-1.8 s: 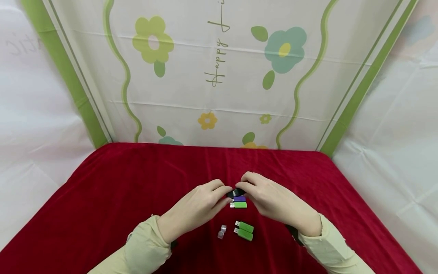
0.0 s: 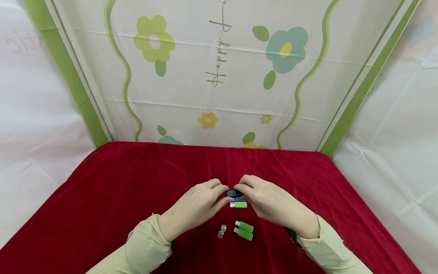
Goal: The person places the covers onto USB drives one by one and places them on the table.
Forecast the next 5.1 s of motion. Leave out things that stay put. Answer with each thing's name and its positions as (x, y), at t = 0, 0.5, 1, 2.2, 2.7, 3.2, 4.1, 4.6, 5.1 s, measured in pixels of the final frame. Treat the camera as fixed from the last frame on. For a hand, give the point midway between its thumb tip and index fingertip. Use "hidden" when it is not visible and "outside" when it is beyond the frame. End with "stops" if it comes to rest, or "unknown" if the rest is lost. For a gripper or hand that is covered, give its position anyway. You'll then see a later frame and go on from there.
black USB drive: (237, 193) (237, 194) (238, 195) (237, 195) (237, 196) (236, 196) (239, 195) (243, 195) (240, 204)
black USB cap: (230, 193) (230, 194) (231, 195) (230, 195) (230, 195) (230, 195) (230, 195) (233, 196) (233, 206)
right hand: (241, 196) (241, 196) (242, 197) (244, 198) (244, 198) (244, 199) (240, 199) (245, 199) (246, 209)

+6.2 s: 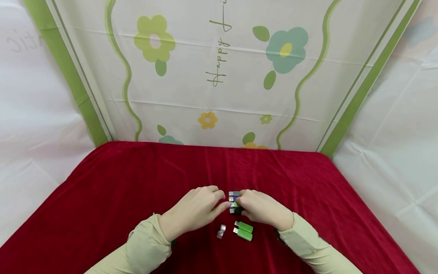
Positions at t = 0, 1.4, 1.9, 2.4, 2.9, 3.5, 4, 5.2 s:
green USB drive: (245, 227) (242, 225) (242, 224) (242, 224) (242, 221) (247, 203) stops
left hand: (223, 208) (222, 211) (222, 211) (223, 211) (219, 210) (216, 220) (220, 226) (219, 234)
right hand: (244, 213) (248, 224) (249, 222) (249, 224) (249, 223) (251, 208) stops

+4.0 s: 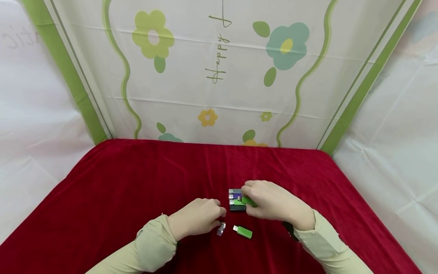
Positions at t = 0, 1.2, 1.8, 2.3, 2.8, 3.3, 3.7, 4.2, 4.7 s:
clear USB cap: (222, 225) hidden hidden hidden hidden (229, 199) (233, 189) stops
left hand: (220, 224) (219, 232) (218, 231) (217, 229) (222, 223) (228, 204) (233, 192) stops
right hand: (249, 205) (250, 207) (249, 208) (249, 207) (250, 207) (252, 204) (252, 201) (247, 198) (246, 197)

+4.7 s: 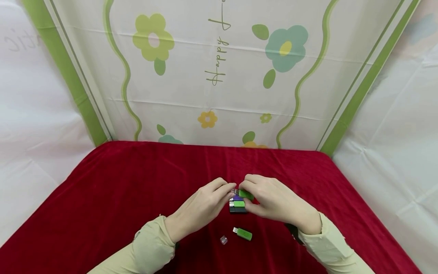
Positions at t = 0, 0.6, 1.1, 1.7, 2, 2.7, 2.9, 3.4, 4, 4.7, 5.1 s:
green USB drive: (245, 194) (242, 190) (240, 189) (238, 191) (240, 190) (237, 210) (237, 213) (236, 215) (242, 216) stops
green USB drive: (244, 234) (244, 234) (244, 234) (244, 234) (244, 234) (244, 234) (244, 234) (244, 234) (243, 233) (244, 230) (256, 206)
clear USB cap: (233, 192) (231, 189) (232, 189) (232, 190) (233, 191) (232, 210) (232, 214) stops
left hand: (233, 194) (232, 192) (232, 192) (231, 195) (232, 197) (220, 206) (218, 211) (216, 214) (215, 215) (216, 217) (220, 225)
right hand: (245, 198) (243, 194) (243, 193) (242, 194) (243, 194) (243, 215) (242, 219) (242, 218) (246, 234) (252, 234) (260, 211)

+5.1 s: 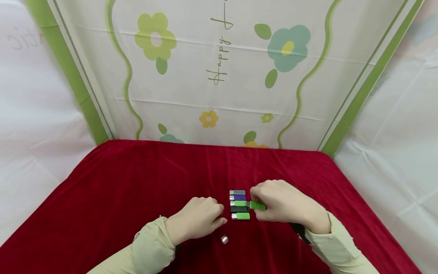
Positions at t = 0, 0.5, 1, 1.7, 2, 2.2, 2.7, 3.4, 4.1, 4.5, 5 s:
clear USB cap: (224, 240) (224, 240) (225, 238) (226, 238) hidden hidden hidden hidden (235, 203) stops
left hand: (220, 224) (224, 240) (223, 243) (225, 245) (221, 239) (220, 238) (220, 238) (222, 224) (236, 207) stops
right hand: (260, 211) (261, 207) (260, 208) (259, 209) (259, 209) (259, 208) (259, 208) (259, 207) (256, 209) stops

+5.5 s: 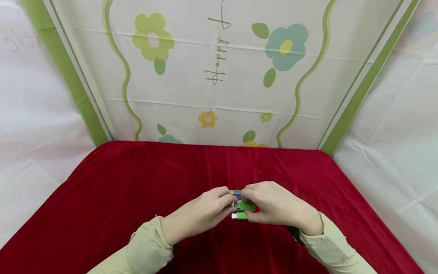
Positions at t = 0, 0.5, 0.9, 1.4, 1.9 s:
green USB drive: (246, 205) (244, 202) (239, 196) (237, 195) hidden
clear USB cap: (235, 204) (234, 202) (233, 195) (231, 194) hidden
left hand: (235, 211) (232, 207) (231, 202) (230, 201) unknown
right hand: (250, 211) (246, 207) (242, 201) (240, 200) unknown

